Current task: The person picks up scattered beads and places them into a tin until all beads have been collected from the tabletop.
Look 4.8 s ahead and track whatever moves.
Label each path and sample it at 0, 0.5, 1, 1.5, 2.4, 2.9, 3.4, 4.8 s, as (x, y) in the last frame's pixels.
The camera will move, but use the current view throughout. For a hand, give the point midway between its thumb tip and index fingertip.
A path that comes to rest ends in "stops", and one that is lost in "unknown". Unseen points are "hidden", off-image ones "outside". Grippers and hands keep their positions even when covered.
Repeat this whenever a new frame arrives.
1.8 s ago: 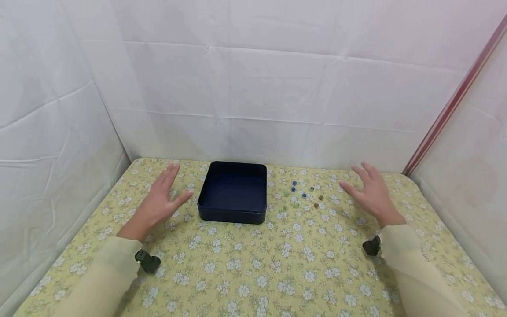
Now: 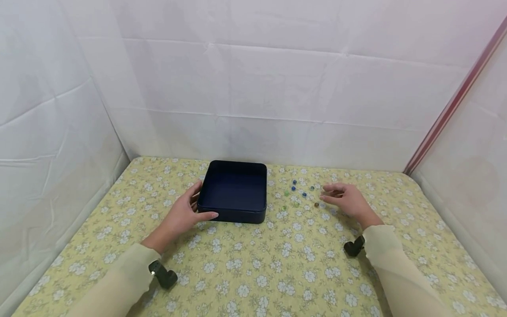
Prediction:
amber glass bead: (322, 197) (322, 197) (322, 197) (321, 197) (321, 197) (321, 195) (319, 191) (300, 183)
right hand: (313, 192) (312, 195) (311, 195) (312, 195) (312, 196) (312, 194) (309, 192) (292, 184)

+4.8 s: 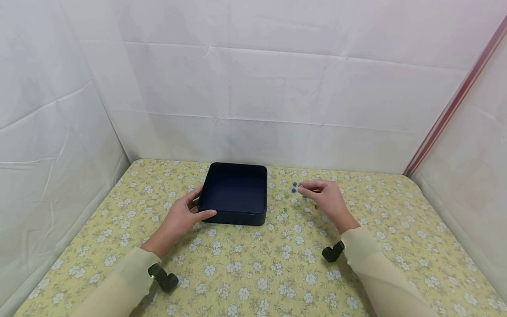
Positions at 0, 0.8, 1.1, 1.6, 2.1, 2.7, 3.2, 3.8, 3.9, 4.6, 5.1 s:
amber glass bead: (300, 185) (285, 183) (280, 181) (269, 179) (259, 176) (247, 173) (238, 173) (226, 175) (225, 176) (219, 179) (217, 180)
right hand: (292, 186) (277, 184) (272, 182) (263, 180) (253, 177) (241, 175) (233, 174) (222, 176) (221, 177) (214, 180) (213, 181)

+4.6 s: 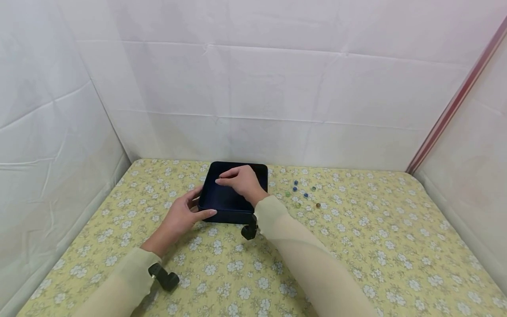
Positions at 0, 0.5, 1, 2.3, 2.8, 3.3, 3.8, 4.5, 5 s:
amber glass bead: (219, 178) (218, 179) (217, 183) (217, 189) (230, 197) (245, 207) stops
right hand: (215, 179) (213, 180) (213, 184) (215, 189) (218, 183) (228, 177) (245, 175) (271, 178) (283, 182)

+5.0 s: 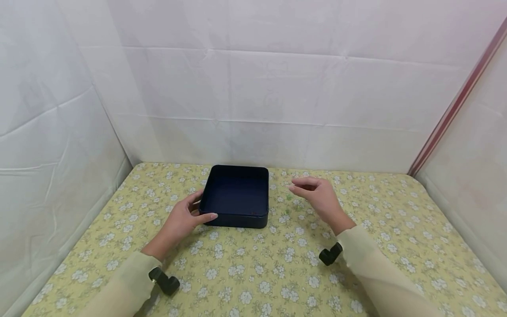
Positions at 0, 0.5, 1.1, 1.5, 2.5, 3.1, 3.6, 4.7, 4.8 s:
right hand: (284, 184) (294, 189) (302, 194) (306, 197) (308, 204) (308, 206) (309, 208) (303, 206) (301, 207)

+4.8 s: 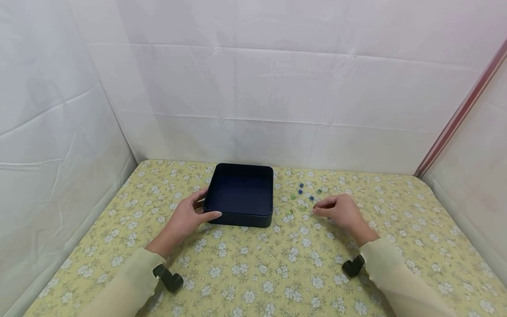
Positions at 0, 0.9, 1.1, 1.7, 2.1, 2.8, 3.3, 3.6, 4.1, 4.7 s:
amber glass bead: (315, 207) (302, 202) (300, 201) (294, 199) (288, 196) (276, 191) (267, 188) (262, 186) (254, 182) (243, 180)
right hand: (305, 207) (293, 201) (290, 200) (285, 198) (280, 196) (268, 191) (260, 188) (255, 186) (248, 184) (238, 181)

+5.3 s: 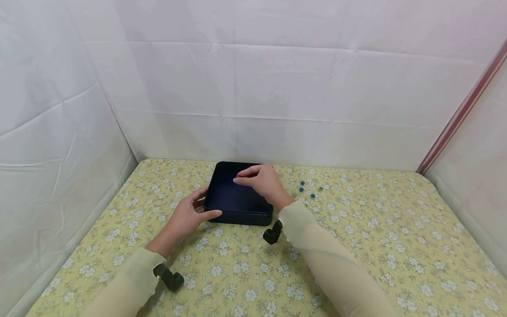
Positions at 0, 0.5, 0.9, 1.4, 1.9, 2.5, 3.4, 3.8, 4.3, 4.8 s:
amber glass bead: (237, 177) (233, 178) (233, 180) (233, 182) (234, 186) (235, 189) (235, 190) (233, 202) hidden hidden
right hand: (232, 178) (228, 179) (228, 182) (229, 184) (229, 187) (230, 189) (231, 188) (231, 184) (235, 182) (249, 179)

